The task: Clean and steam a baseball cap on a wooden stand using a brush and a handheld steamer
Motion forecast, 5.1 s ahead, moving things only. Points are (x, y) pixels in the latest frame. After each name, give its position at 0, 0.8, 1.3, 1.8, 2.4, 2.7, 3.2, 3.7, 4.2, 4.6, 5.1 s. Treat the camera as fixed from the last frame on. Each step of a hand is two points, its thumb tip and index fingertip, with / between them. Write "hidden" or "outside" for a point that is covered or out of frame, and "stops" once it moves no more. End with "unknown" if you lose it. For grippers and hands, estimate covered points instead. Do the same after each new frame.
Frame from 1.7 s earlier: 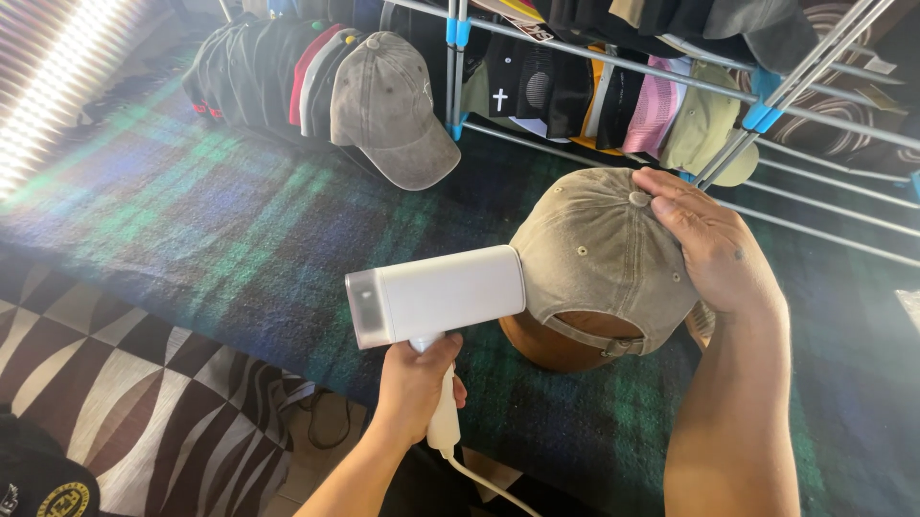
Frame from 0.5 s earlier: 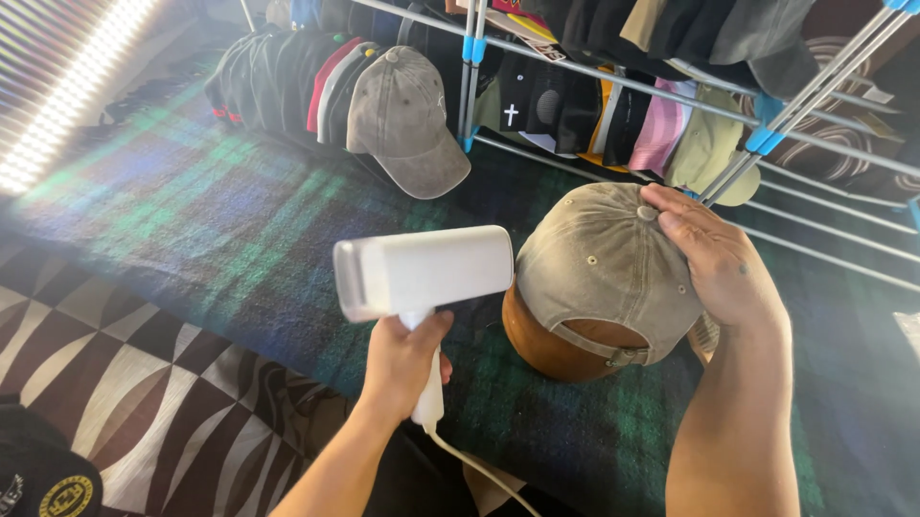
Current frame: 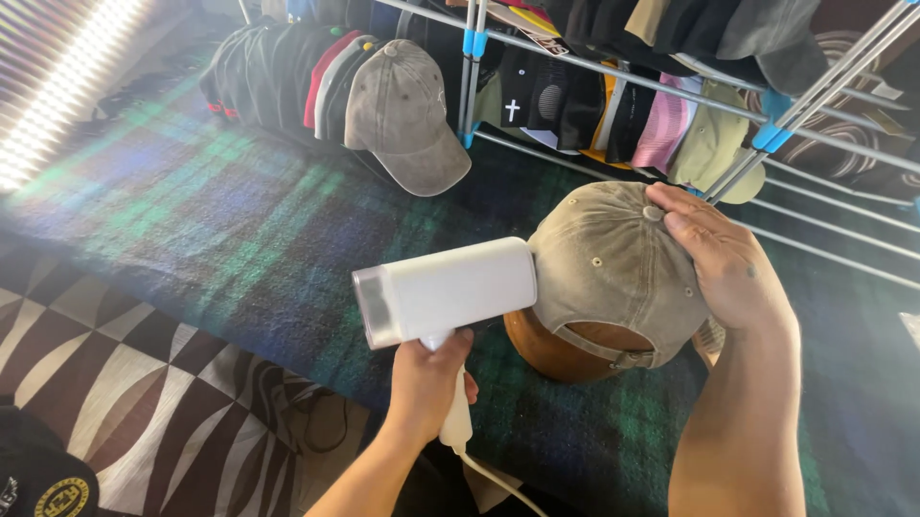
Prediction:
white handheld steamer: (446, 294) (455, 220) (442, 228) (490, 154) (456, 225) (423, 189) (681, 140) (733, 195) (732, 242) (707, 403) (611, 319)
left hand: (466, 336)/(467, 333) (459, 272)/(448, 276) (439, 272)/(435, 264) (476, 199)/(464, 198) (440, 263)/(431, 270) (416, 247)/(401, 243) (603, 175)/(556, 183) (629, 231)/(608, 217) (610, 277)/(604, 228) (576, 318)/(579, 331) (556, 339)/(616, 237)

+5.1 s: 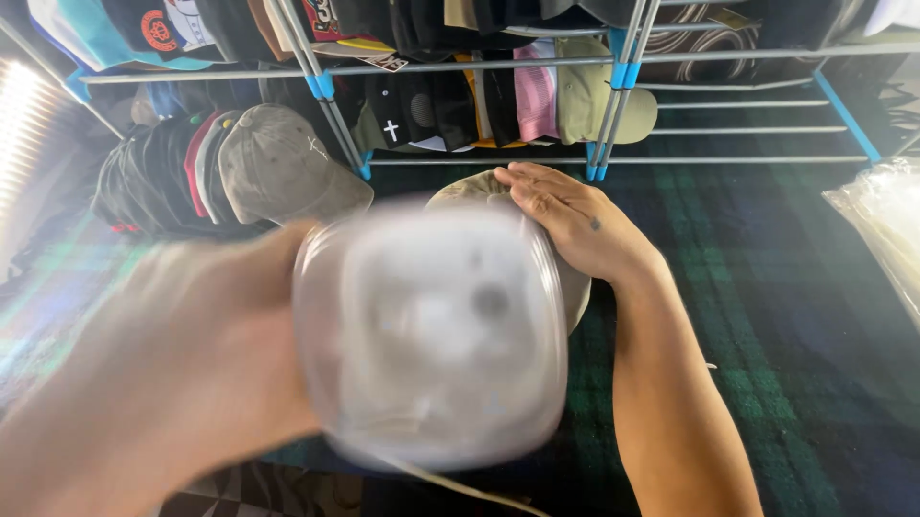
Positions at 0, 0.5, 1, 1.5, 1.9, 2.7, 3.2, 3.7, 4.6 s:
white handheld steamer: (431, 333) (511, 171) (588, 352) (504, 425) (487, 155) (521, 425) (457, 163) (413, 298) (371, 346)
left hand: (381, 372)/(410, 253) (429, 244)/(437, 216) (450, 313)/(446, 298) (403, 424)/(407, 397) (393, 240)/(393, 188) (442, 408)/(431, 410) (401, 260)/(385, 234) (370, 353)/(365, 285) (398, 378)/(398, 378)
right hand: (518, 185)/(497, 173) (491, 167)/(475, 160) (501, 266)/(487, 251) (478, 177)/(463, 176) (500, 172)/(467, 158) (521, 179)/(496, 176) (522, 176)/(499, 172) stops

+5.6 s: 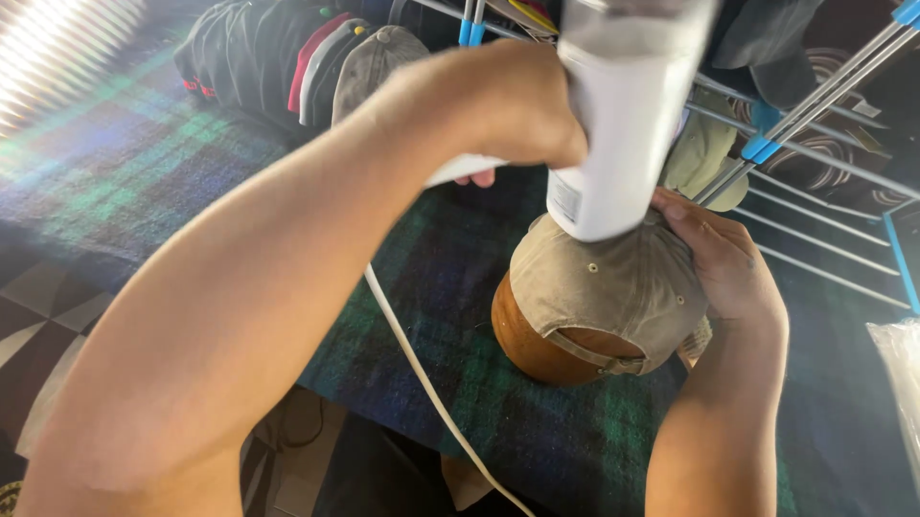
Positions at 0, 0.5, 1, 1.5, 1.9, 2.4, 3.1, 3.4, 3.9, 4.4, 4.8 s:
white handheld steamer: (618, 122) (475, 182) (428, 154) outside (801, 255) (806, 216) (795, 405) (790, 447) (770, 469) (847, 309) (822, 217)
left hand: (563, 152)/(544, 131) (458, 230)/(452, 229) (456, 245)/(455, 254) (821, 513)/outside (548, 235)/(543, 199) (531, 254)/(538, 215) (526, 262)/(539, 221) (527, 265)/(535, 223) stops
right hand: (672, 207)/(651, 192) (676, 206)/(646, 192) (748, 349)/(678, 348) outside (788, 334)/(775, 381) outside/(914, 289) outside (747, 484)/(743, 461) (741, 512)/outside (846, 385)/(835, 412) (846, 249)/(818, 271)

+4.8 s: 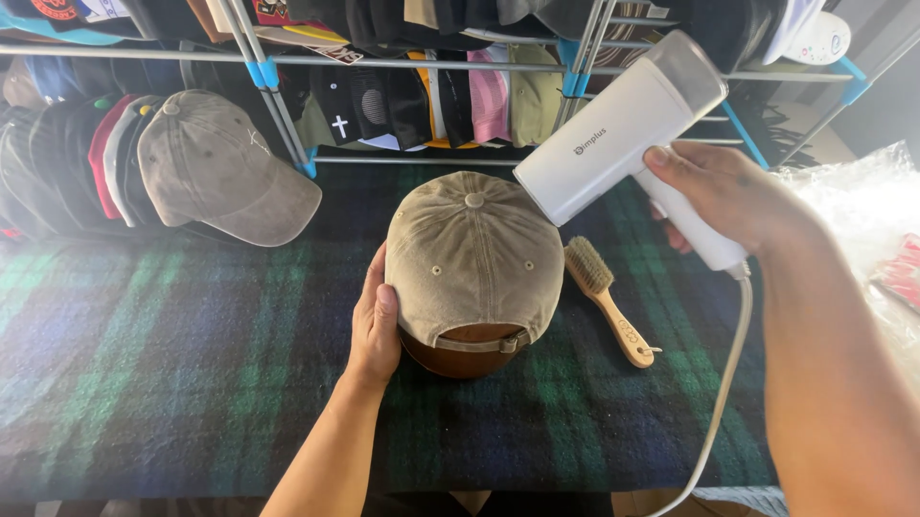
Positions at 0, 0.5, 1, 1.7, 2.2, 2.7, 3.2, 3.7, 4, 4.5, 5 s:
white handheld steamer: (621, 132) (635, 224) (660, 337) (636, 343) (671, 343) (649, 368) (637, 389) (623, 406) (678, 382) (654, 347) (682, 344)
right hand: (647, 154)/(641, 179) (652, 245)/(636, 265) (643, 381)/(627, 368) (624, 376)/(610, 371) (659, 389)/(649, 356) (615, 404)/(622, 379) (608, 427)/(611, 408) (611, 451)/(627, 419) (657, 427)/(649, 395) (629, 385)/(627, 367) (665, 387)/(654, 381)

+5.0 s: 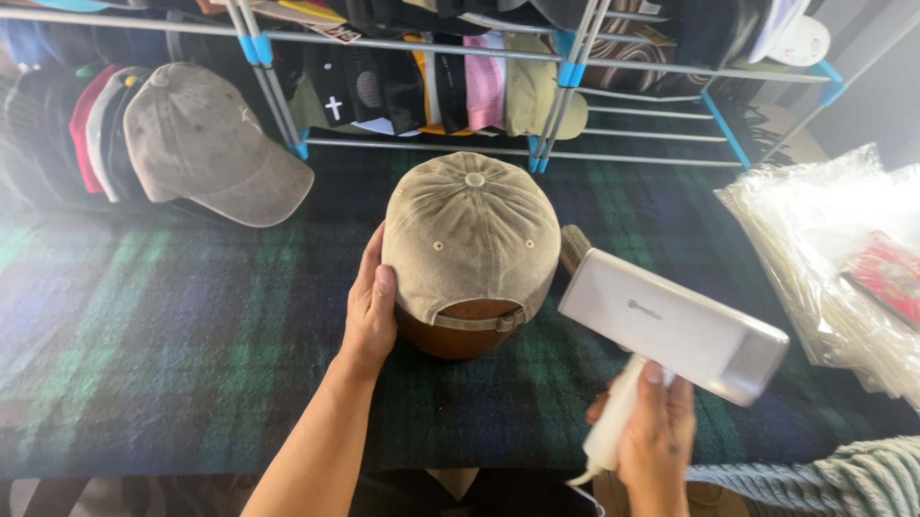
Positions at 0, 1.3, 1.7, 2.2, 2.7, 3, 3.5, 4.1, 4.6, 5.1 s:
white handheld steamer: (670, 326) (610, 136) (611, 226) (660, 248) (672, 320) (663, 241) (604, 159) (675, 213) (636, 335) (658, 245)
right hand: (654, 366)/(642, 363) (635, 153)/(622, 179) (629, 247)/(611, 267) (665, 287)/(647, 277) (675, 360)/(658, 356) (671, 279)/(655, 299) (630, 173)/(612, 201) (685, 249)/(666, 260) (628, 378)/(608, 374) (666, 315)/(670, 307)

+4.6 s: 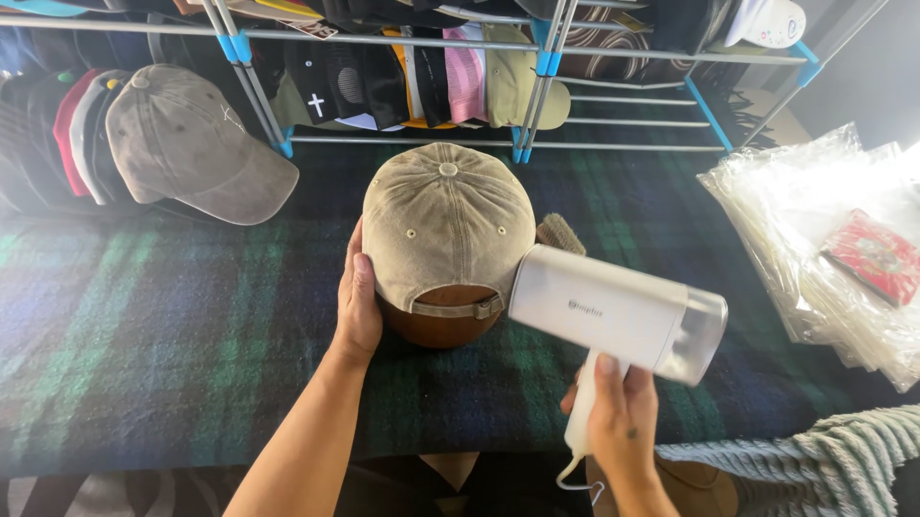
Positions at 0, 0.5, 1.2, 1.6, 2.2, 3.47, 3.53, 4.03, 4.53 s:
white handheld steamer: (615, 314) (631, 224) (562, 81) (575, 119) (668, 170) (610, 194) (573, 159) (490, 257) (612, 189)
left hand: (357, 258)/(367, 214) (359, 256)/(365, 216) (356, 247)/(369, 217) (353, 251)/(367, 219) (348, 255)/(346, 219) (391, 292)/(362, 220) stops
right hand: (608, 356)/(590, 355) (640, 292)/(646, 285) (591, 103)/(599, 126) (605, 135)/(593, 157) (683, 206)/(678, 227) (646, 231)/(614, 146) (601, 236)/(600, 137) (542, 322)/(551, 266) (643, 289)/(680, 270)

